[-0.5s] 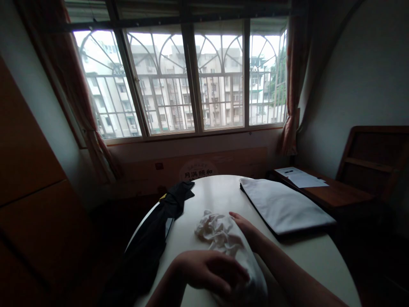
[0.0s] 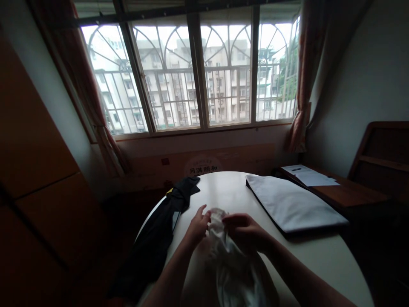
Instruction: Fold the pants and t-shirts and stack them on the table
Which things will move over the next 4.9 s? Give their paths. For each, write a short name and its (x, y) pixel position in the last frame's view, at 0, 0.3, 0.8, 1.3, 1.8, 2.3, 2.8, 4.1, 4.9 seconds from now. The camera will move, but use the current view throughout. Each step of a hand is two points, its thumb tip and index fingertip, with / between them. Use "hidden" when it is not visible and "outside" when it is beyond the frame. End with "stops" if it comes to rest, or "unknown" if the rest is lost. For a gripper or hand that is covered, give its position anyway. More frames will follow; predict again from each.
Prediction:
white t-shirt: (231, 263) (232, 265) (233, 262) (230, 245) (231, 251) (233, 252) (230, 253) (227, 245) (226, 241)
left hand: (209, 210)/(208, 206) (213, 214)/(213, 209) (210, 218)/(212, 206) (179, 205)/(178, 199) (181, 201)/(180, 200) (199, 221)/(205, 209) (202, 215)/(205, 210) (202, 221)/(203, 219) (193, 207)/(194, 209)
right hand: (230, 232)/(222, 222) (228, 228)/(220, 221) (229, 214)/(227, 219) (271, 194)/(269, 195) (273, 193)/(272, 197) (262, 202)/(260, 195) (248, 213)/(242, 210) (248, 205)/(251, 205) (253, 200)/(257, 208)

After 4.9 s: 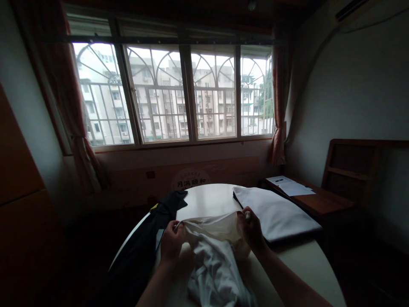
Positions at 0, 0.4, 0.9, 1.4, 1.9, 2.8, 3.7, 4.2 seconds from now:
left hand: (180, 224)/(182, 225) (178, 223)/(179, 223) (184, 226)/(186, 226) (189, 230)/(191, 230) (192, 235)/(195, 235) (192, 234)/(195, 234) (191, 238)/(195, 236) (190, 241)/(193, 238)
right hand: (239, 212)/(244, 220) (234, 217)/(239, 221) (228, 227)/(232, 228) (219, 246)/(220, 245) (218, 248)/(219, 245) (218, 248)/(220, 245) (217, 248)/(218, 244) (222, 238)/(219, 238)

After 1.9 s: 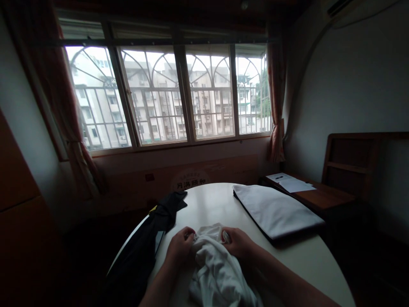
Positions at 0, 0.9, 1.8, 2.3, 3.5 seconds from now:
white t-shirt: (216, 267) (217, 268) (213, 260) (216, 268) (211, 127)
left hand: (192, 236)/(196, 236) (192, 235)/(195, 235) (191, 239)/(195, 237) (190, 243)/(193, 239) outside/(62, 20)
right hand: (219, 249)/(220, 245) (219, 248)/(221, 245) (219, 248)/(220, 245) (223, 238)/(221, 239) outside/(334, 8)

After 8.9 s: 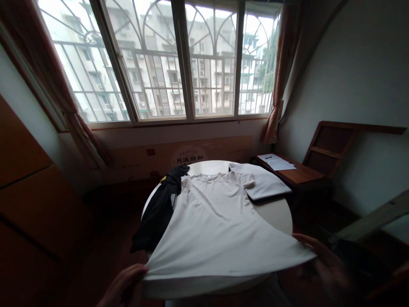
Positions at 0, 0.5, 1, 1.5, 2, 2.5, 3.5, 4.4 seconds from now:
white t-shirt: (217, 229) (217, 228) (216, 227) (211, 217) (217, 209) (215, 211) (218, 205) (220, 208)

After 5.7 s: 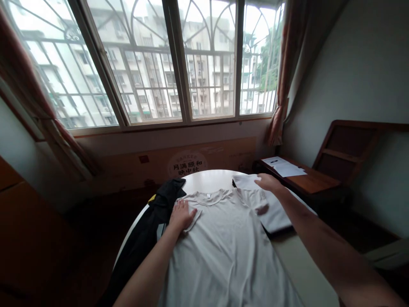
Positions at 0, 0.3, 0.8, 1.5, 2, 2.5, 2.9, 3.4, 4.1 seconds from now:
white t-shirt: (222, 246) (223, 246) (222, 244) (212, 238) (211, 235) (211, 236) (217, 239) (216, 236) (214, 232)
left hand: (195, 209)/(186, 201) (194, 208)/(186, 200) (229, 202)/(230, 195) (254, 204)/(247, 192) (247, 197)/(242, 189) (243, 189)/(241, 186) (227, 180)/(232, 185) (238, 192)/(236, 192) (237, 188)/(235, 189)
right hand: (254, 181)/(253, 178) (260, 192)/(264, 194) (254, 183)/(253, 182) (261, 198)/(254, 190) (263, 193)/(256, 183) (263, 193)/(257, 182) (245, 198)/(237, 186) (252, 219)/(246, 211) (253, 223)/(244, 216)

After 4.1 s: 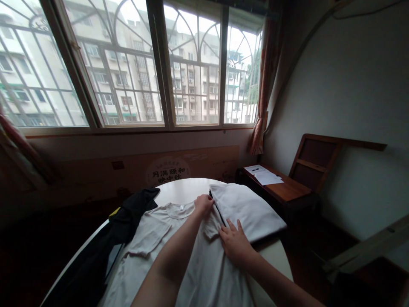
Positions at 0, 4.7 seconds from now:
white t-shirt: (182, 253) outside
left hand: (213, 200)/(212, 202) outside
right hand: (223, 241)/(216, 232) outside

